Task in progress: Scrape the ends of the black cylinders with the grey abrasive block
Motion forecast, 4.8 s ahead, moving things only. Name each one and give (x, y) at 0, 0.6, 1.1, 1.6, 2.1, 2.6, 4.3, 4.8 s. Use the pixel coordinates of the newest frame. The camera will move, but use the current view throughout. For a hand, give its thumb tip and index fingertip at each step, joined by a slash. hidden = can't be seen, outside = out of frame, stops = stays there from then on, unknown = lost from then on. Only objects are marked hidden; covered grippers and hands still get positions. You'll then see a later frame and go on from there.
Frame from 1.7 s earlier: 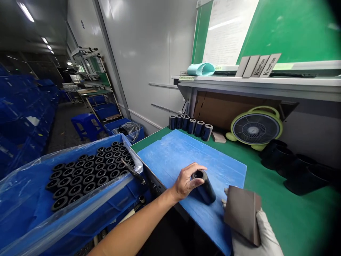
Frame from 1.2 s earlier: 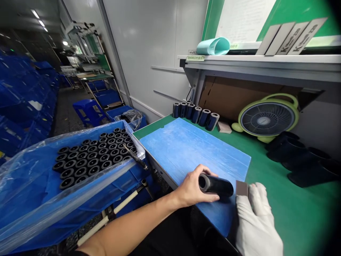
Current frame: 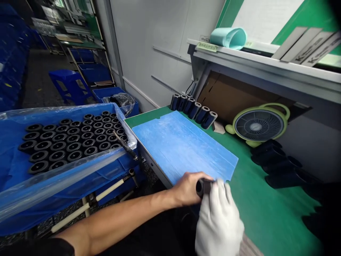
grey abrasive block: (209, 188) (219, 200) (210, 192) (212, 181) (209, 173) hidden (216, 174) (216, 191)
black cylinder: (203, 188) (212, 187) (213, 187) (203, 184) (201, 183) (214, 189) (205, 186) (207, 190)
left hand: (210, 195)/(213, 180) (213, 201)/(215, 181) (211, 193)/(215, 182) (210, 194)/(214, 183) (209, 191)/(215, 184) (213, 203)/(214, 183) stops
right hand: (209, 191)/(209, 173) (218, 202)/(219, 191) (208, 189)/(207, 180) (209, 187)/(207, 179) (209, 183)/(207, 178) unknown

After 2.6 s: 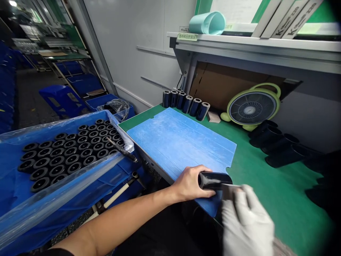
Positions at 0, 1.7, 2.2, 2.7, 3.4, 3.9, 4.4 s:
grey abrasive block: hidden (213, 165) (216, 182) (217, 176) (218, 167) (217, 177) (264, 166)
black cylinder: (214, 181) (206, 180) (208, 183) (217, 181) (209, 180) (209, 180) (215, 176)

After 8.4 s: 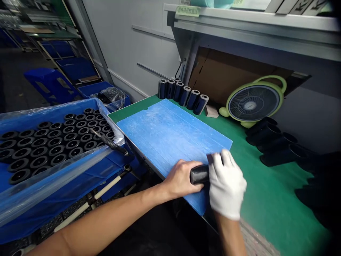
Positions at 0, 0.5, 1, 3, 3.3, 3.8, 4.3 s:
grey abrasive block: (212, 159) (207, 149) hidden hidden (218, 206) (211, 187) (210, 153)
black cylinder: (201, 175) (200, 174) (196, 171) (201, 170) (207, 170) (207, 166) (201, 155)
left hand: (203, 188)/(206, 170) (204, 188)/(206, 171) (195, 186)/(195, 163) (207, 163)/(207, 155) (214, 139)/(215, 155) (210, 140)/(216, 156) (210, 140)/(213, 152)
right hand: (214, 167)/(212, 166) (215, 159)/(210, 156) unknown

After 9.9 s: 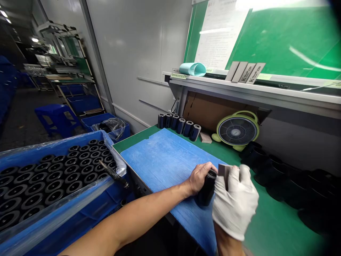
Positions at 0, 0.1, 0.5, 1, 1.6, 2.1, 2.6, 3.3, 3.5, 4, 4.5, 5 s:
grey abrasive block: (224, 174) (222, 175) (215, 191) (219, 182) (224, 189) (226, 205) (229, 220) (204, 200) (200, 181) (195, 184) (224, 201) (211, 206)
black cylinder: (208, 188) (205, 188) (208, 186) (207, 190) (209, 196) (200, 181) (199, 194) (199, 203) (197, 197) (194, 195) (206, 197) (202, 196)
left hand: (212, 163)/(217, 176) (211, 163)/(218, 177) (207, 161)/(217, 175) (210, 163)/(219, 177) (214, 166)/(222, 181) (195, 153)/(207, 166) (201, 204)/(192, 178) (207, 214)/(208, 199) (204, 209)/(205, 201) (205, 208)/(207, 203) (208, 214)/(204, 190) (206, 214)/(202, 191)
right hand: (218, 173)/(223, 176) (214, 174)/(218, 173) (212, 176)/(214, 177) (217, 173)/(217, 174) (219, 178)/(221, 180) unknown

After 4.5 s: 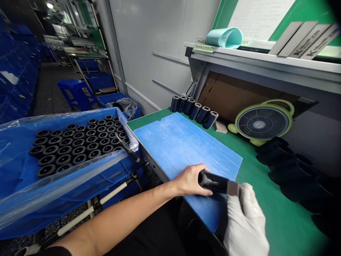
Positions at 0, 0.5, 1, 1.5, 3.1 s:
grey abrasive block: (233, 189) (220, 191) (204, 159) (207, 168) (217, 189)
black cylinder: (214, 183) (210, 181) (200, 179) (202, 178) (212, 181)
left hand: (214, 197)/(212, 176) (212, 197)/(210, 176) (209, 187)/(212, 182) (209, 187)/(212, 180) (210, 191)/(212, 177)
right hand: (230, 200)/(236, 185) (212, 190)/(214, 186) (207, 175)/(207, 173) (208, 173)/(207, 173) (224, 191)/(223, 182)

